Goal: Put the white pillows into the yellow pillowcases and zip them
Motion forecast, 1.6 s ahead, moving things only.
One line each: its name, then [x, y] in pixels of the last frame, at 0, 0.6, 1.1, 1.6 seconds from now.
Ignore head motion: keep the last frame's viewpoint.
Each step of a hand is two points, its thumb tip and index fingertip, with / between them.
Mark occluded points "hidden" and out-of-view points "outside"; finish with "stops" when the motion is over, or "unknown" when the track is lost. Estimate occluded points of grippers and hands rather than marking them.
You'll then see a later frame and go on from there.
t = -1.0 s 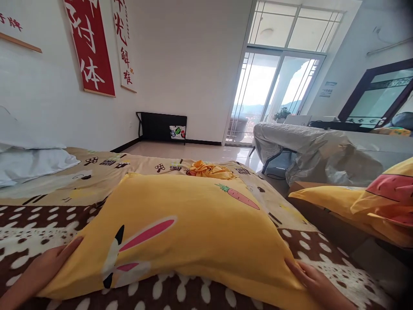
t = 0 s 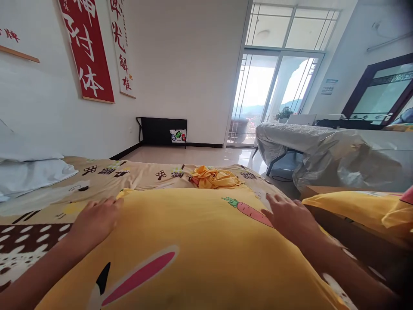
yellow pillow with rabbit and carrot print: [190, 254] [189, 248] [184, 247] [185, 246]
left hand: [110, 212]/[120, 209] [179, 195]/[177, 194] [149, 191]/[147, 196] [147, 191]/[146, 194]
right hand: [264, 207]/[265, 200] [201, 195]/[201, 197] [226, 193]/[229, 199] [245, 193]/[248, 193]

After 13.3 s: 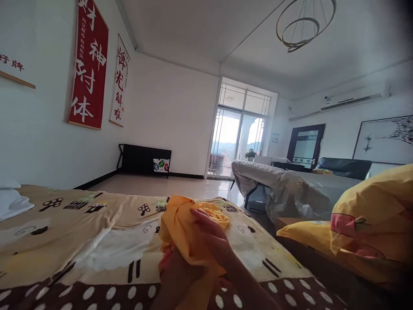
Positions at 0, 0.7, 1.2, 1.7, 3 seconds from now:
yellow zippered pillowcase with carrot print: [187, 241] [168, 250] [185, 235] [185, 252] [181, 243]
right hand: [200, 231]/[193, 211] [173, 301]/[170, 254] [225, 226]/[220, 228] [234, 228]/[229, 227] [246, 228]/[241, 222]

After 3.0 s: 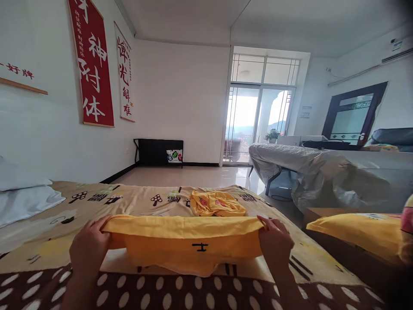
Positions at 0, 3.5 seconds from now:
yellow zippered pillowcase with carrot print: [184, 241] [184, 277]
right hand: [265, 225]/[258, 217] [307, 294]/[308, 300]

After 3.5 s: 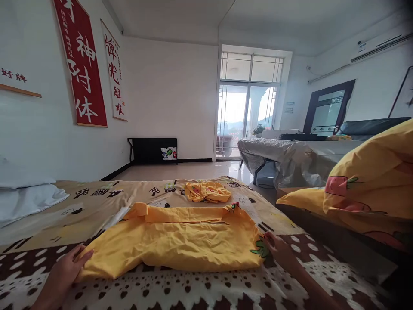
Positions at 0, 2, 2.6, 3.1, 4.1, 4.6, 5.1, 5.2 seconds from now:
yellow zippered pillowcase with carrot print: [181, 239] [184, 278] [190, 256] [188, 244] [189, 252] [189, 245] [187, 253] [189, 247]
right hand: [263, 237]/[265, 242] [259, 261]/[257, 250] [243, 213]/[233, 205] [235, 203]/[237, 204] [251, 193]/[251, 196] [197, 210]/[194, 205] [236, 213]/[236, 205] [226, 211]/[225, 203]

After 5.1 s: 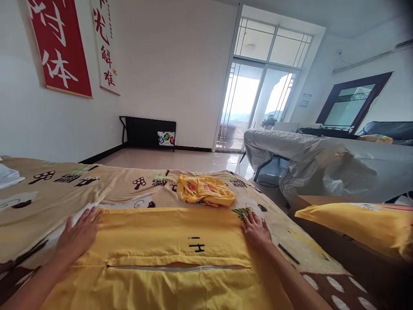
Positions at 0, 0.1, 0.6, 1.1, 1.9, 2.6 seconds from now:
yellow zippered pillowcase with carrot print: [171, 274] [173, 274] [168, 274] [174, 277] [168, 294] hidden
right hand: [242, 224]/[241, 213] [229, 222]/[228, 210] [186, 225]/[187, 212] [243, 225]/[241, 213] [246, 255]/[244, 240] unknown

